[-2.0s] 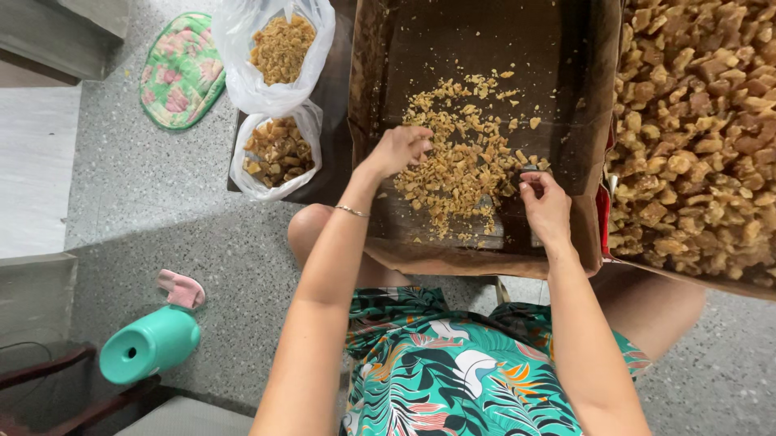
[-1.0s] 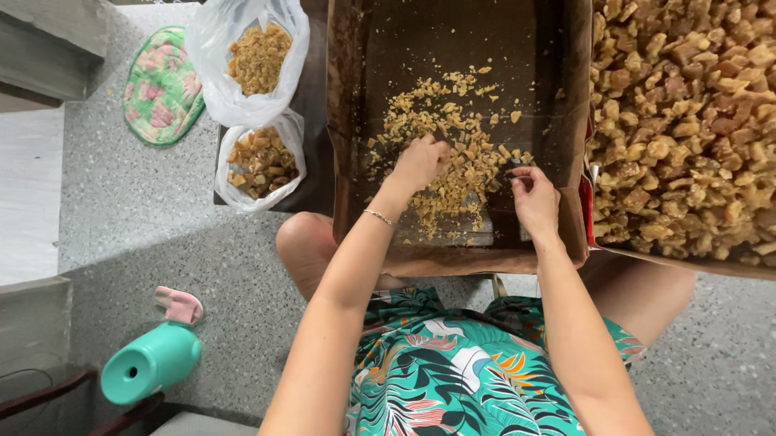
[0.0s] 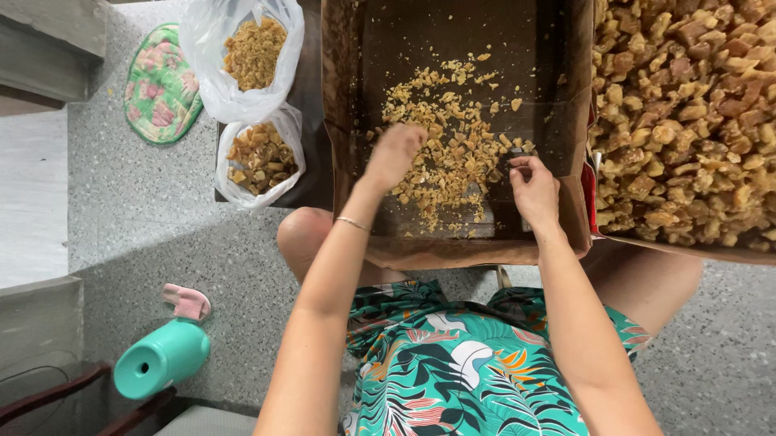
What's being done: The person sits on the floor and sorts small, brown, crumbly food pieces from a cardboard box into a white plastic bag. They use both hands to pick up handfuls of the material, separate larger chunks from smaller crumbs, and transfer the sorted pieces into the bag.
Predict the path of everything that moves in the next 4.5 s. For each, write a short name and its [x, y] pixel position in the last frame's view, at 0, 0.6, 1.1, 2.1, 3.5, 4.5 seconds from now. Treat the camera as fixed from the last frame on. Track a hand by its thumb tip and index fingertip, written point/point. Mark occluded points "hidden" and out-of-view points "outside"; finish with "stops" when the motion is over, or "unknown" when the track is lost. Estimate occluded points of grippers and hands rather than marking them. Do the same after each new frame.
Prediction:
pile of golden-brown crumbs: [447, 148] [444, 145] [443, 143] [443, 140] [437, 131] [440, 140]
left hand: [423, 146]/[433, 139] [435, 143]/[426, 147] [456, 135]/[463, 131] [461, 143]/[462, 141] [441, 142]/[446, 143] [463, 152]/[479, 150]
right hand: [514, 170]/[513, 163] [512, 172]/[514, 162] [511, 172]/[513, 164] [514, 175]/[516, 165] [486, 142]/[484, 132] [502, 149]/[498, 151]

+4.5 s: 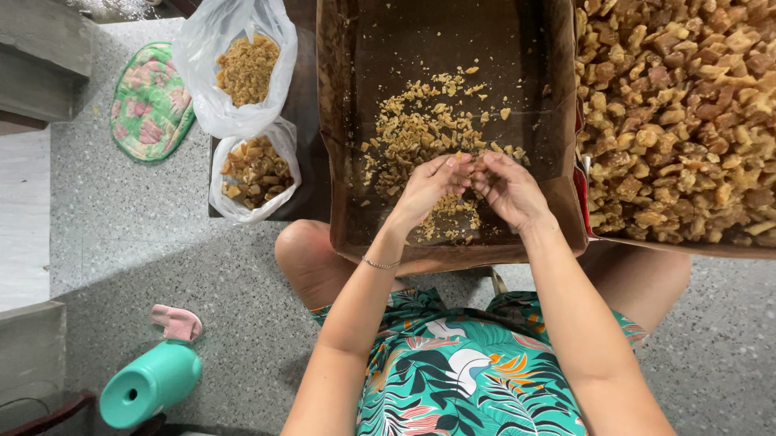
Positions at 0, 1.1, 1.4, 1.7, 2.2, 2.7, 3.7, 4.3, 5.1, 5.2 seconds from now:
left hand: [454, 161]/[470, 158] [415, 192]/[414, 179] [417, 187]/[417, 172] [428, 175]/[425, 159] [420, 143]/[428, 138] [374, 166]/[371, 133] [385, 179]/[386, 138] [401, 165]/[406, 132] [429, 161]/[432, 155] [430, 161]/[432, 153]

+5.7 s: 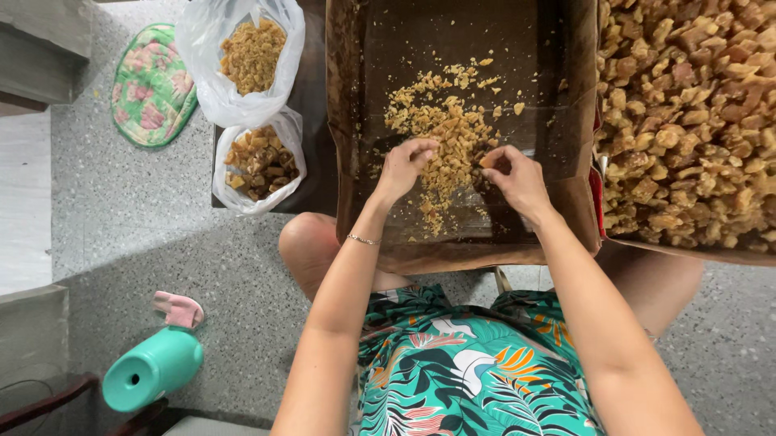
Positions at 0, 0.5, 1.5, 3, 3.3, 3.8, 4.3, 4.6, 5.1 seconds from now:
left hand: [429, 152]/[435, 143] [440, 150]/[451, 145] [413, 126]/[417, 128] [425, 100]/[433, 97] [425, 56]/[417, 40] [409, 65]/[404, 51] [410, 83]/[421, 86] [433, 91]/[433, 86] [384, 182]/[376, 136]
right hand: [486, 170]/[491, 160] [488, 169]/[487, 162] [505, 166]/[504, 154] [459, 91]/[455, 89] [509, 72]/[534, 51] [517, 39]/[540, 18] [470, 86]/[462, 90] [472, 91]/[468, 86] [516, 171]/[527, 126]

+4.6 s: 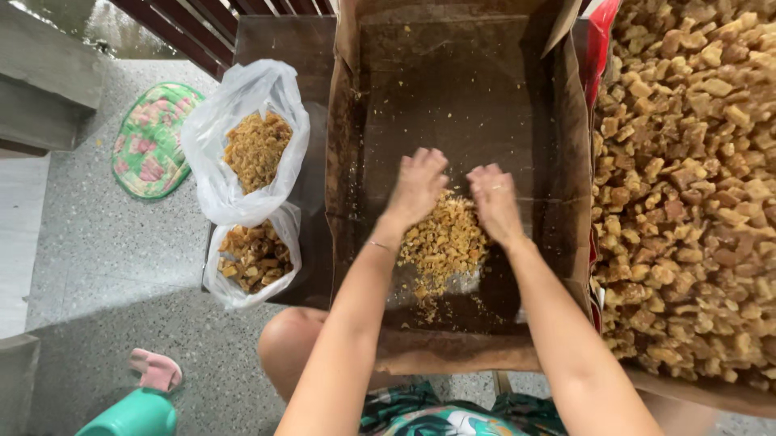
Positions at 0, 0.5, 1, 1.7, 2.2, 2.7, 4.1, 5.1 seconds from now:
pile of golden-brown crumbs: [445, 237] [449, 222] [447, 227] [449, 224] [449, 217] [446, 221] stops
small amber food chunk: hidden hidden hidden hidden hidden [504, 243] [484, 244] hidden
left hand: [439, 180]/[438, 172] [382, 258]/[378, 212] [417, 327]/[408, 328] [442, 284]/[449, 286] [474, 247]/[464, 231] [457, 232]/[452, 229] [404, 244]/[397, 230] [406, 253]/[401, 238]
right hand: [477, 185]/[473, 175] [517, 265]/[529, 222] [488, 329]/[495, 317] [459, 291]/[463, 283] [493, 265]/[496, 250] [515, 246]/[502, 235] [494, 245]/[490, 241] [743, 236]/[727, 236]

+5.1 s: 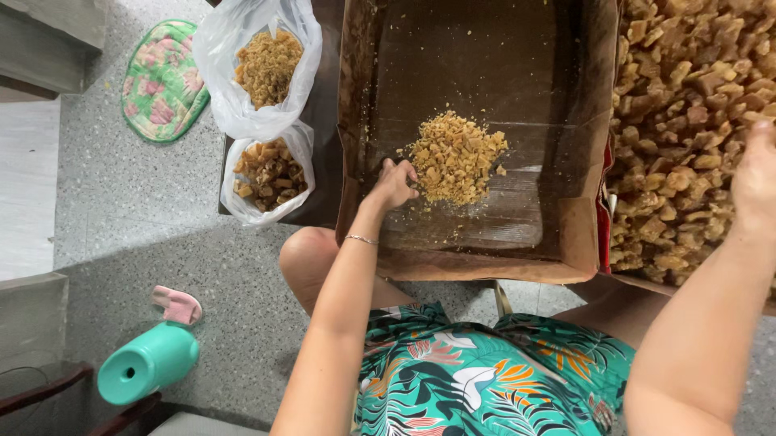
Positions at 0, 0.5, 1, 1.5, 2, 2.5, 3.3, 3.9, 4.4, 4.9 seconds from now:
left hand: [416, 193]/[410, 177] [436, 162]/[443, 145] [429, 158]/[437, 138] [439, 149]/[449, 144] [433, 156]/[441, 144] [453, 166]/[448, 157] [420, 128]/[424, 115] [418, 168]/[430, 156] [432, 177]/[436, 166] [423, 152]/[427, 149]
right hand: [761, 138]/[744, 141] [466, 180]/[465, 169] [465, 183]/[466, 170] [491, 164]/[483, 155] [490, 163]/[486, 156] [476, 170]/[470, 160] unknown

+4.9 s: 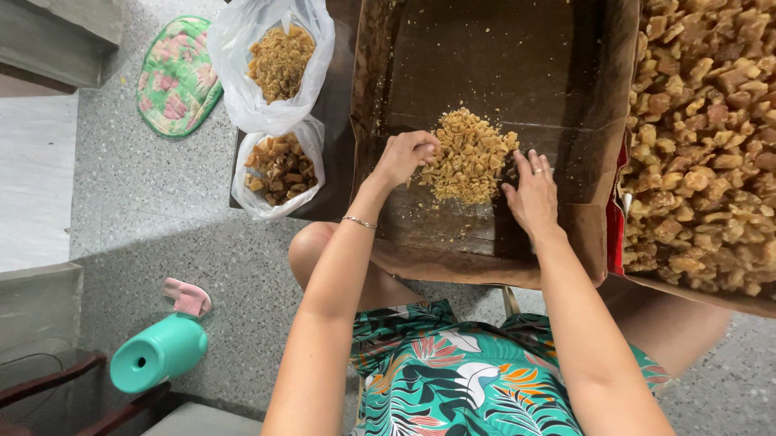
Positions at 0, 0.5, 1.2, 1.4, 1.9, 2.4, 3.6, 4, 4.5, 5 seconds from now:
left hand: [432, 148]/[436, 145] [426, 163]/[423, 171] [427, 165]/[428, 163] [418, 153]/[418, 158] [425, 178]/[427, 171] [404, 146]/[406, 146] [444, 177]/[439, 166] [444, 218]/[438, 221] [364, 99]/[363, 80] [323, 100]/[272, 86]
right hand: [505, 186]/[518, 152] [504, 188]/[517, 154] [504, 188]/[516, 154] [504, 188]/[516, 155] [504, 188]/[516, 155] [505, 189]/[516, 156] [512, 177]/[513, 160] [493, 223]/[482, 217] [473, 236]/[454, 225] [434, 74]/[436, 41]

